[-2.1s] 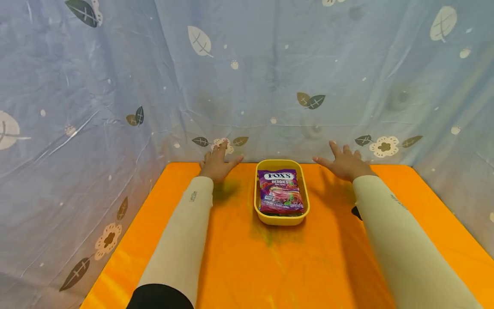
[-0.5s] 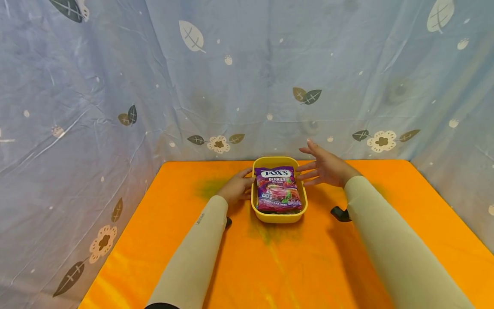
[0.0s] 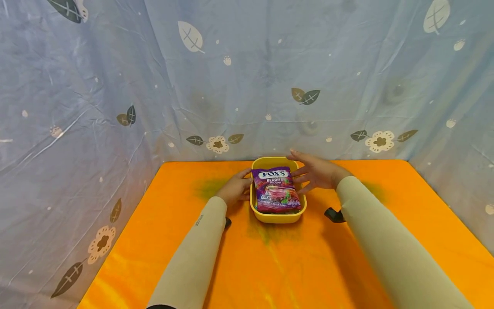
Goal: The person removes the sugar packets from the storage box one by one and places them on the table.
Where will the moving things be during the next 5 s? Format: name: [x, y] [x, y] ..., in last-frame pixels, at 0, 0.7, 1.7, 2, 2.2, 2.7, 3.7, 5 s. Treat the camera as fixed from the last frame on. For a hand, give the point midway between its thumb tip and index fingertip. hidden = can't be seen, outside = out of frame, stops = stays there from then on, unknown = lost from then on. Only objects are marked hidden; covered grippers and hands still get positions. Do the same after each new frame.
purple Fox's Berries candy packet: [276, 191] [274, 189] [275, 185] [275, 184] [275, 184] [278, 180] [313, 166] [324, 180]
right hand: [290, 155] [282, 164] [276, 174] [277, 172] [278, 172] [281, 168] [320, 153] [330, 171]

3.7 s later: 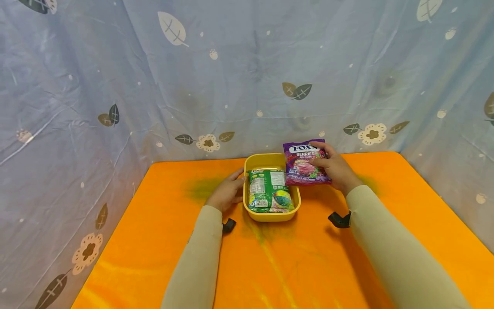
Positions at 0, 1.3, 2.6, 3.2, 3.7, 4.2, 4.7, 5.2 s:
purple Fox's Berries candy packet: [306, 163] [318, 177] stops
right hand: [314, 149] [324, 167] [345, 153] [313, 150] [299, 150] [289, 153] [277, 160] [273, 166]

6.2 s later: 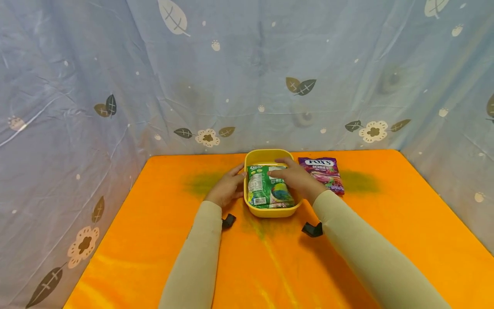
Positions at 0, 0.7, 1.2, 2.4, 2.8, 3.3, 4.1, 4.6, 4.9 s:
green candy packet: [270, 187] [270, 187] [269, 186] [269, 180] [269, 177] [280, 169] [314, 163] [340, 165] [351, 170]
right hand: [273, 167] [265, 176] [264, 176] [269, 166] [269, 164] [282, 156] [316, 149] [343, 150] [352, 156]

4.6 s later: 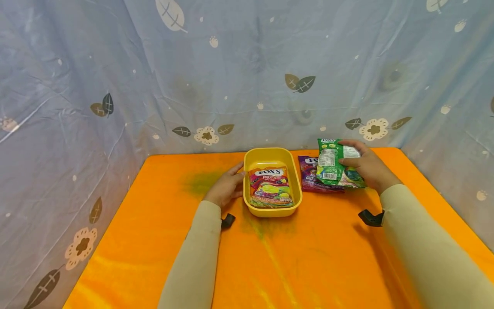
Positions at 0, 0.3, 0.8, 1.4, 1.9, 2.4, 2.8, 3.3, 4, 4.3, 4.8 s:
green candy packet: [340, 164] [352, 169] [365, 176] [366, 179] stops
right hand: [343, 148] [353, 154] [365, 162] [363, 167] [371, 169] [377, 169] [379, 165] [367, 155] [341, 146] [330, 146] [311, 148]

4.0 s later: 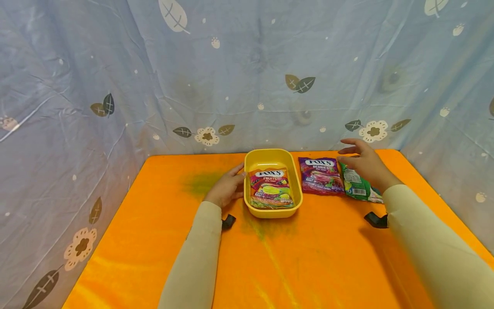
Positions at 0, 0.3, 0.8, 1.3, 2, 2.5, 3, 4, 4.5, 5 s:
red-orange Fox's Fruits candy packet: [272, 189] [272, 189] [272, 189] [272, 189] [272, 189] [271, 189] [270, 189] [270, 187] [269, 182] [269, 173]
right hand: [342, 147] [330, 147] [311, 149] [293, 155] [273, 168] [271, 173] [269, 174] [265, 179] [266, 172] [272, 165]

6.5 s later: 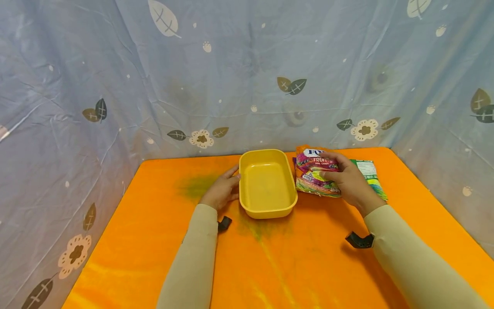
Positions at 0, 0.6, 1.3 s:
red-orange Fox's Fruits candy packet: [319, 173] [327, 200] [325, 213]
right hand: [322, 162] [330, 189] [325, 203]

